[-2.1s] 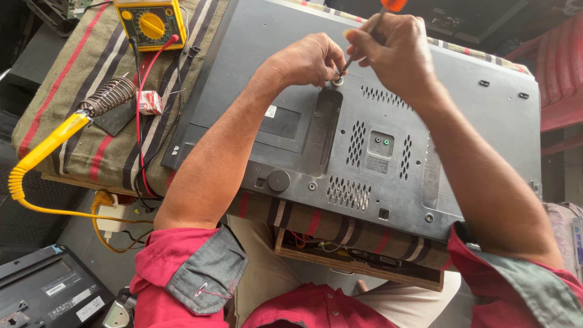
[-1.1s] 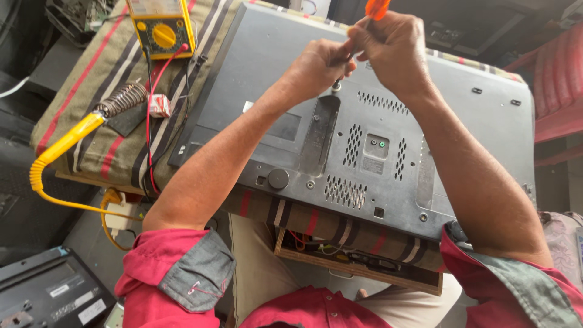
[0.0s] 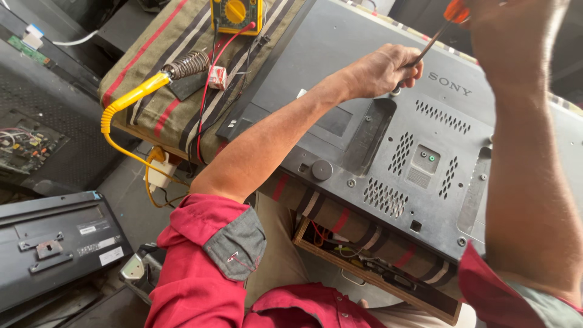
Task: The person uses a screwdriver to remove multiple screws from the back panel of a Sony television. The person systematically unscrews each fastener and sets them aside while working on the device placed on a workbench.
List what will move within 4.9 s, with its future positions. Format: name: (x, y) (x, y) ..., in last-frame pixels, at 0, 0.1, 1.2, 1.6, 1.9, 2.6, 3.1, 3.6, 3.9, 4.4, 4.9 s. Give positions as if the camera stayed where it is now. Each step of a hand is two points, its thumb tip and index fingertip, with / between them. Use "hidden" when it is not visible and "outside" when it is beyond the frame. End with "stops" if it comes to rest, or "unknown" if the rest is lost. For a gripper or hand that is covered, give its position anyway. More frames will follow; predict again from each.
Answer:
orange-handled screwdriver: (451, 17) (449, 18) (447, 27) (447, 16) (443, 25) (274, 2) (273, 9) (273, 8) (276, 6) (295, 1) (274, 14)
left hand: (420, 73)/(414, 81) (418, 71)/(412, 81) (415, 75)/(413, 82) (416, 73)/(412, 80) (414, 71)/(412, 77) (254, 36)/(258, 35) (260, 44)/(265, 36) (265, 40)/(274, 33) (262, 34)/(271, 38) outside (246, 42)/(248, 38)
right hand: outside/(456, 2) outside/(452, 6) outside/(456, 2) outside/(449, 5) outside/(449, 0) (283, 22)/outside (285, 39)/(273, 33) (284, 38)/(273, 33) (281, 38)/(271, 30) (289, 29)/(286, 26) (271, 48)/(270, 40)

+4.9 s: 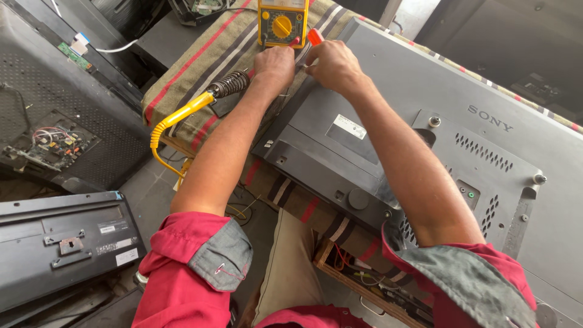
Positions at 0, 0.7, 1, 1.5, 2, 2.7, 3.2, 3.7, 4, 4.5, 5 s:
orange-handled screwdriver: (316, 39) (316, 40) (316, 40) (316, 39) (417, 71) (567, 105) (530, 108) outside outside outside outside
left hand: (285, 63)/(286, 60) (290, 67)/(284, 60) (282, 62)/(283, 60) (289, 59)/(287, 64) (322, 49)/(320, 57) (437, 113)/(435, 120) (433, 121)/(432, 125) (435, 125)/(440, 129) (438, 121)/(443, 128) (438, 117)/(444, 124) (437, 116)/(443, 122)
right hand: (309, 71)/(309, 63) (307, 72)/(306, 64) (308, 72)/(308, 64) (311, 69)/(307, 63) (397, 42)/(397, 36) (550, 89)/outside (492, 129)/(488, 132) (527, 109)/(519, 105) stops

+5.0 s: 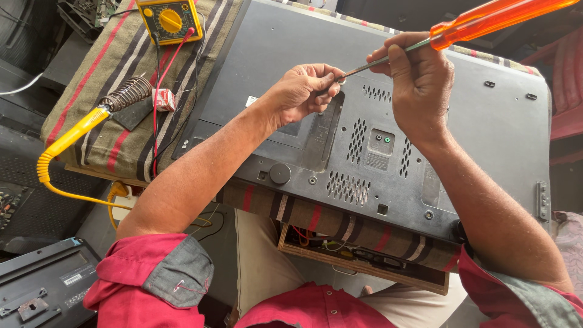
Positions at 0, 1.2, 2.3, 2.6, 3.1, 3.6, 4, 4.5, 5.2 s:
orange-handled screwdriver: (442, 36) (446, 41) (394, 42) (377, 47) (371, 49) (354, 48) stops
small black screw: (339, 78) (338, 74) (333, 98) (320, 112) (320, 112) (319, 112) (318, 114) (316, 116) hidden
left hand: (334, 73)/(342, 78) (332, 67)/(342, 69) (324, 73)/(329, 85) (327, 101)/(329, 103) (327, 106)/(328, 106) (331, 104)/(333, 104) (324, 110)/(322, 109) (317, 123)/(322, 98) (316, 129)/(322, 105)
right hand: (395, 48)/(390, 43) (397, 48)/(391, 45) (362, 63)/(358, 61) (347, 71)/(345, 69) (342, 73)/(341, 71) (329, 73)/(331, 71) (328, 74)/(335, 78) (328, 79)/(325, 78) (333, 76)/(328, 79)

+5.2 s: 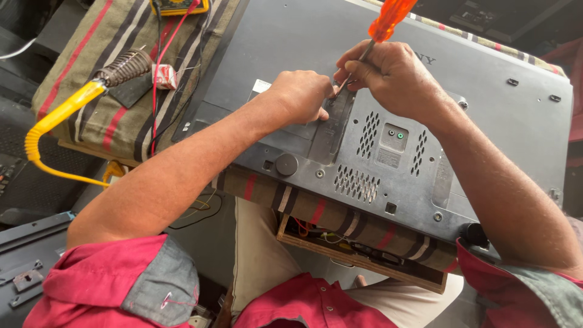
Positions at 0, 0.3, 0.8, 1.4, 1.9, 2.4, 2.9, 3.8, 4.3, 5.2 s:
orange-handled screwdriver: (380, 31) (376, 28) (372, 35) (379, 53) (380, 48) (386, 47) (381, 49) (415, 47) (416, 55) (423, 61)
left hand: (326, 119)/(334, 93) (325, 118)/(334, 93) (324, 119)/(336, 91) (317, 145)/(329, 92) (316, 146)/(332, 85) (315, 145)/(334, 82) (316, 144)/(332, 81) (359, 122)/(357, 120) (357, 122)/(358, 121) (367, 122)/(370, 118)
right hand: (351, 63)/(345, 65) (344, 63)/(349, 71) (342, 65)/(343, 68) (339, 70)/(340, 70) (348, 66)/(346, 63) (354, 72)/(346, 68) (342, 76)/(343, 74) (374, 85)/(375, 87) (372, 91)/(375, 95) (378, 89)/(373, 91)

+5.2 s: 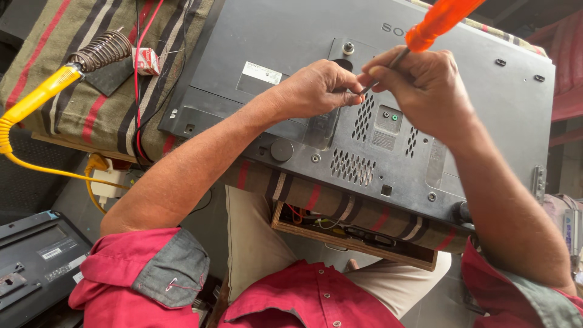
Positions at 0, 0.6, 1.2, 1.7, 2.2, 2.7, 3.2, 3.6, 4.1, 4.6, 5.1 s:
orange-handled screwdriver: (419, 38) (424, 43) (414, 44) (415, 39) (402, 38) (418, 31) (417, 26) (420, 29) (432, 28) (416, 30) (418, 25)
small black screw: (360, 94) (350, 103) stops
left hand: (362, 104)/(364, 99) (352, 72)/(358, 78) (313, 62)/(328, 50) (309, 63)/(325, 48) (324, 47)/(330, 53) (324, 44)/(337, 53) (332, 48)/(340, 57) (330, 51)/(335, 57) (332, 56)/(336, 54) (334, 52)/(336, 58) (339, 52)/(341, 60)
right hand: (374, 68)/(369, 70) (375, 71)/(371, 68) (370, 73)/(364, 73) (369, 72)/(359, 73) (367, 75)/(360, 75) (400, 44)/(400, 6) (396, 33)/(406, 7) (394, 45)/(401, 20) (411, 43)/(405, 25) (400, 40)/(397, 22) (395, 36)/(397, 20)

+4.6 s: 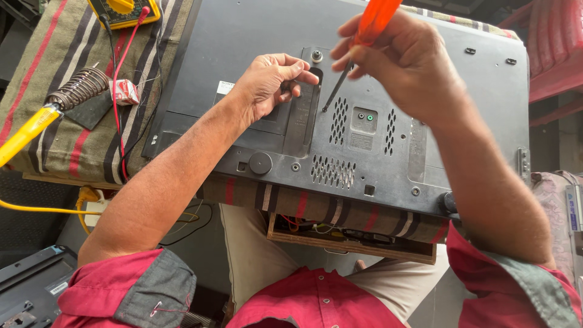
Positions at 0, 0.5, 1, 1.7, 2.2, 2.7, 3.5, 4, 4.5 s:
orange-handled screwdriver: (365, 36) (368, 31) (370, 34) (372, 33) (378, 28) (559, 13) (551, 19) (548, 21) (537, 26)
small black screw: hidden hidden hidden hidden hidden (399, 65) (392, 69) (392, 71) (389, 81)
left hand: (302, 62)/(306, 68) (307, 61)/(310, 69) (308, 63)/(312, 72) (308, 64)/(312, 73) (313, 66)/(318, 72) (386, 59)/(392, 77) (389, 62)/(392, 81) (390, 63)/(391, 82) (388, 73)/(395, 91)
right hand: (352, 47)/(347, 31) (347, 43)/(348, 28) (345, 44)/(351, 29) (355, 43)/(344, 34) (360, 56)/(352, 56) (505, 22)/(487, 27) (497, 29)/(474, 36) (493, 32)/(472, 39) (473, 42)/(466, 50)

